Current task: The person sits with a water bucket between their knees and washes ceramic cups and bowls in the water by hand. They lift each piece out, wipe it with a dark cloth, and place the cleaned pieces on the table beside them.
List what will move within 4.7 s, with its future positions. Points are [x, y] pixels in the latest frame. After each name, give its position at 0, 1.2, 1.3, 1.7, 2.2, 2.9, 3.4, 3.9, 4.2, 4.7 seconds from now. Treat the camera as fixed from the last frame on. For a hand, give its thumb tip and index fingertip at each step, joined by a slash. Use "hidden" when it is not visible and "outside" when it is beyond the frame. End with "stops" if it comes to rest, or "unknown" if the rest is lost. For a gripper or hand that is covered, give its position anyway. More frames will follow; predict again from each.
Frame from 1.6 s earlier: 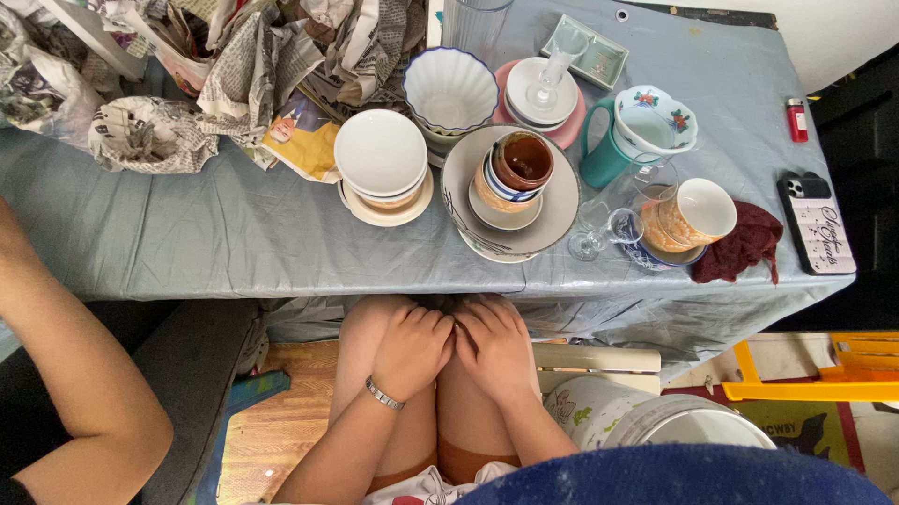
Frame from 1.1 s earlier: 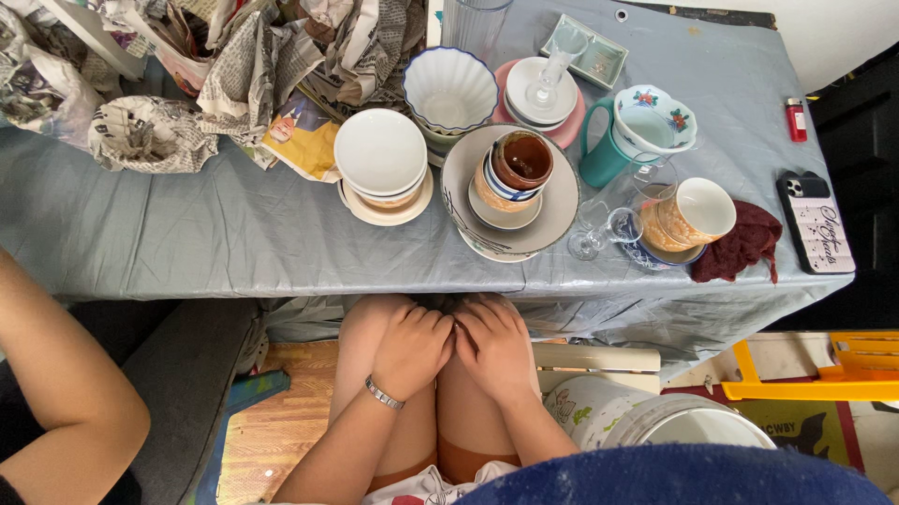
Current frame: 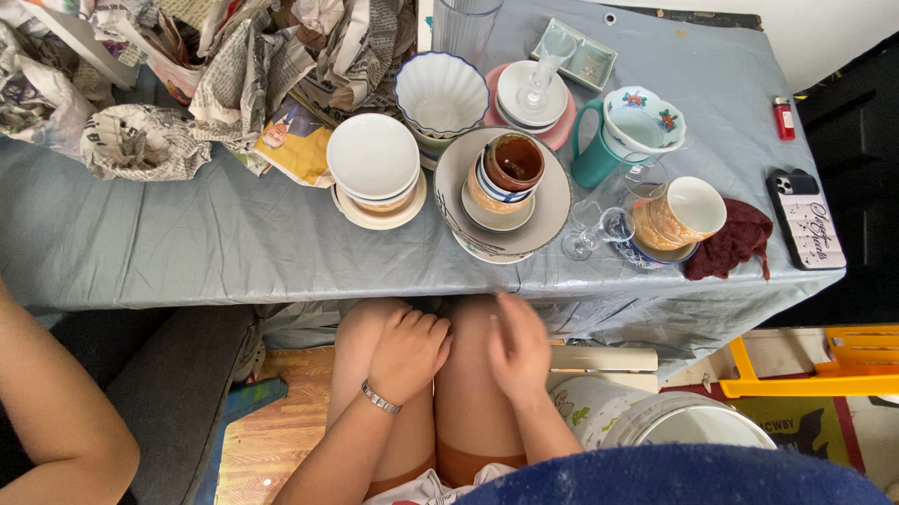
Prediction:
small clear stemmed glass: [598, 234] [668, 439] [664, 430] [631, 435] [592, 441] [592, 431] [593, 424] [595, 432] [597, 426] [602, 421]
left hand: [448, 338]/[443, 331] [555, 427]/[566, 420] [600, 472]/[609, 465] [677, 469]/[668, 461] [613, 441]/[586, 453] [597, 429]/[586, 418] [604, 412]/[592, 395] [619, 404]/[591, 402] [594, 393]/[577, 388] [610, 401]/[582, 402]
right hand: [496, 321]/[501, 295] [712, 446]/[693, 448] [704, 436]/[690, 441] [616, 428]/[607, 435] [621, 415]/[610, 420] [627, 419]/[607, 423] [622, 413]/[602, 411] [621, 418]/[602, 415] [627, 409]/[609, 407] [638, 412]/[612, 407]

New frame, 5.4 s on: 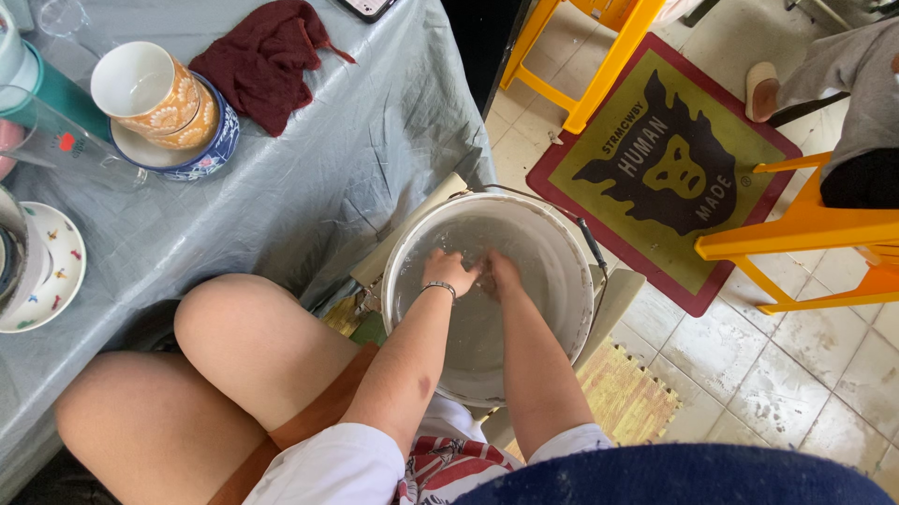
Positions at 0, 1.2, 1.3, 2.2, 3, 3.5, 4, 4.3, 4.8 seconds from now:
small clear stemmed glass: [476, 271] [471, 260] [466, 252] [474, 253] [462, 260] hidden hidden hidden [475, 257]
left hand: [471, 266]/[457, 259] [456, 222]/[449, 227] [458, 224]/[449, 219] [484, 254]/[461, 233] [469, 262]/[450, 252] [502, 263]/[468, 238] [468, 226]/[442, 228] [472, 253]/[436, 241] [479, 240]/[451, 245]
right hand: [482, 241]/[473, 252] [470, 231]/[458, 241] [469, 240]/[455, 238] [478, 239]/[469, 248] [467, 252]/[469, 263] [480, 234]/[476, 247] [474, 252]/[471, 263] [486, 248]/[488, 257] [480, 242]/[481, 252]

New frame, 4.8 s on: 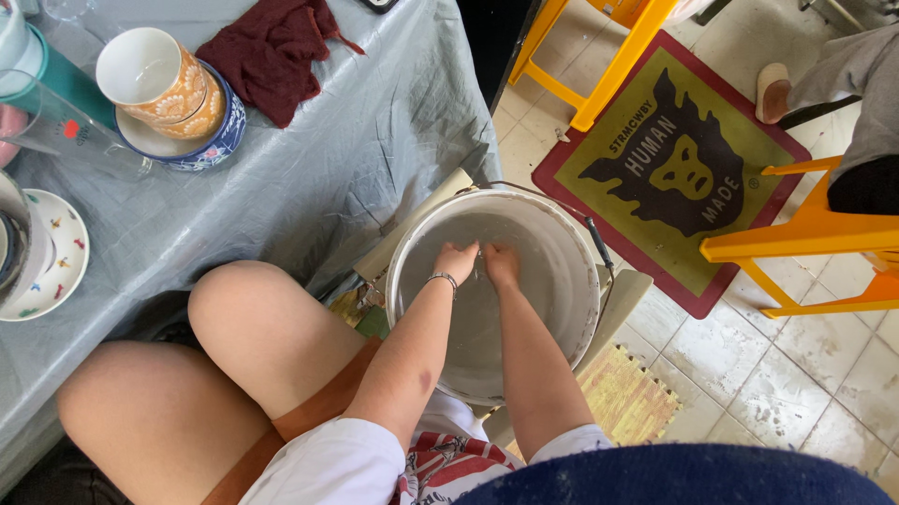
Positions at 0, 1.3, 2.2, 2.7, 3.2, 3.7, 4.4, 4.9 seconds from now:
left hand: [484, 236]/[455, 241] [483, 250]/[470, 241] [494, 266]/[478, 260] [482, 253]/[456, 245] [471, 235]/[480, 250] [459, 257]/[448, 251] [470, 226]/[480, 225] [457, 250]/[444, 250]
right hand: [485, 239]/[485, 249] [468, 251]/[476, 257] [476, 227]/[480, 227] [472, 244]/[472, 251] [487, 229]/[492, 232] [474, 241]/[475, 253] [483, 224]/[487, 227] [464, 241]/[464, 252]

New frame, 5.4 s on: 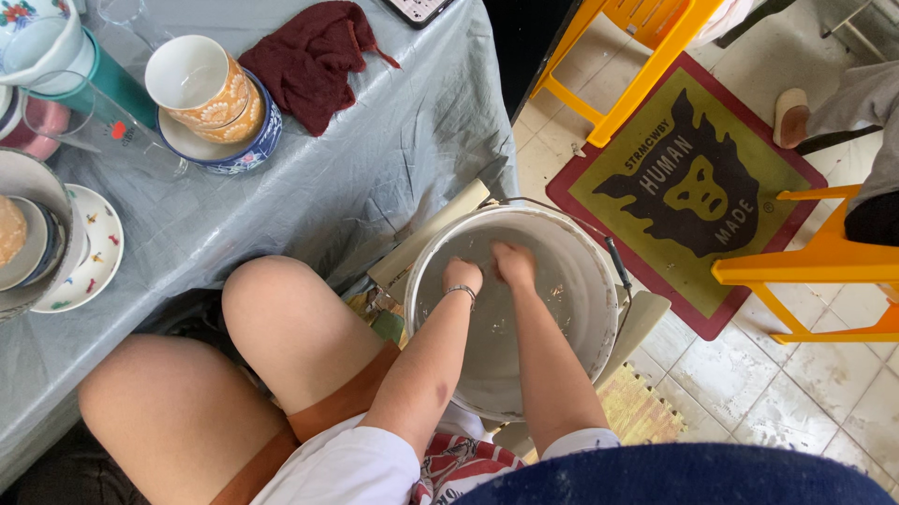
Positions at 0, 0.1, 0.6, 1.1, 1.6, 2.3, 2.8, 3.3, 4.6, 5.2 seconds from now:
small clear stemmed glass: [486, 264] [479, 259] [488, 262] [482, 271] [498, 278] [487, 282] [489, 272] [483, 273] [485, 267] [496, 270]
left hand: [471, 256]/[464, 255] [463, 247]/[460, 249] [481, 266]/[473, 262] [467, 236]/[472, 254] [501, 271]/[481, 258] [490, 243]/[493, 262] [491, 274]/[476, 239] [471, 240]/[474, 270] [491, 262]/[472, 257] [492, 243]/[490, 260]
right hand: [491, 236]/[486, 252] [483, 237]/[485, 257] [494, 240]/[495, 255] [501, 243]/[490, 251] [498, 244]/[488, 254] [483, 249]/[468, 260] [501, 244]/[489, 256] [496, 239]/[495, 238] [470, 262]/[468, 273] [469, 249]/[464, 258]

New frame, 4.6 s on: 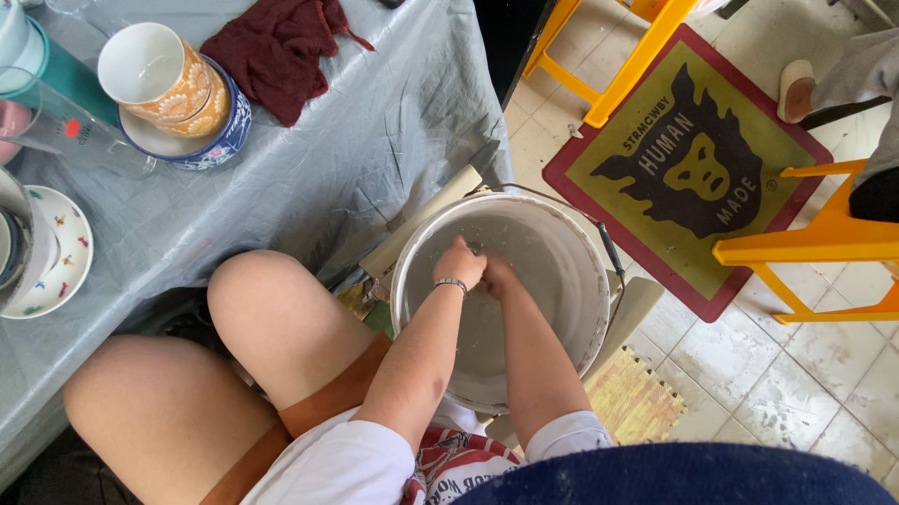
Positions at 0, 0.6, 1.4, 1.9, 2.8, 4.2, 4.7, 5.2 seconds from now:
left hand: [485, 251]/[466, 246] [485, 231]/[483, 248] [483, 257]/[468, 237] [485, 238]/[475, 252] [491, 267]/[477, 260] [479, 280]/[485, 268] [484, 256]/[487, 251] [484, 247]/[477, 245]
right hand: [464, 251]/[462, 262] [461, 237]/[457, 247] [478, 227]/[464, 240] [510, 229]/[495, 228] [481, 249]/[465, 253] [478, 234]/[468, 236] [473, 231]/[460, 236] [479, 232]/[471, 234]

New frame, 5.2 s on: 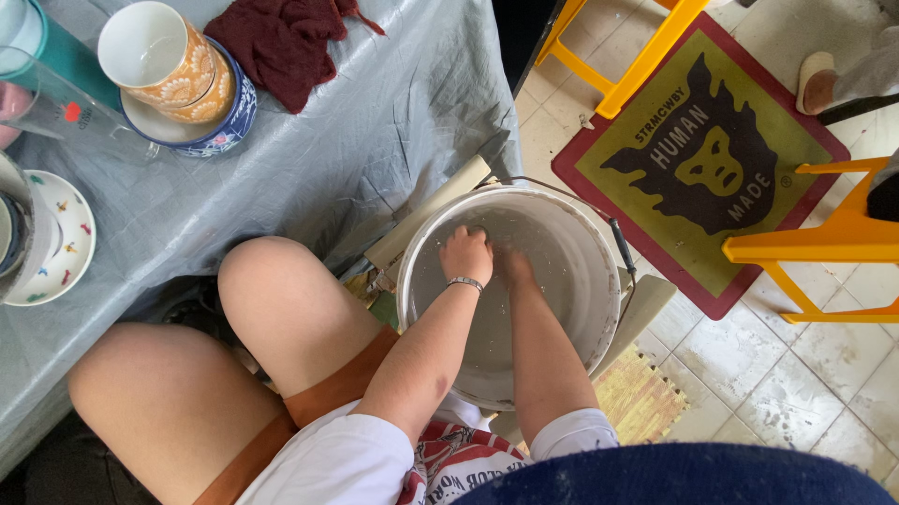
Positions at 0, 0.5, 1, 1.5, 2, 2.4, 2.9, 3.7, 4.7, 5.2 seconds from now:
left hand: [491, 240]/[484, 238] [484, 238]/[471, 238] [489, 225]/[489, 240] [481, 257]/[468, 244] [487, 236]/[475, 236] [515, 244]/[501, 252] [493, 242]/[475, 230] [486, 223]/[482, 234] [471, 220]/[473, 234] [477, 222]/[490, 247]
right hand: [486, 225]/[478, 227] [524, 216]/[501, 222] [523, 200]/[506, 220] [487, 223]/[489, 226] [494, 223]/[486, 227] [486, 225]/[472, 230] [500, 232]/[505, 237] [497, 218]/[507, 212] [500, 220]/[511, 224] [505, 226]/[516, 233]

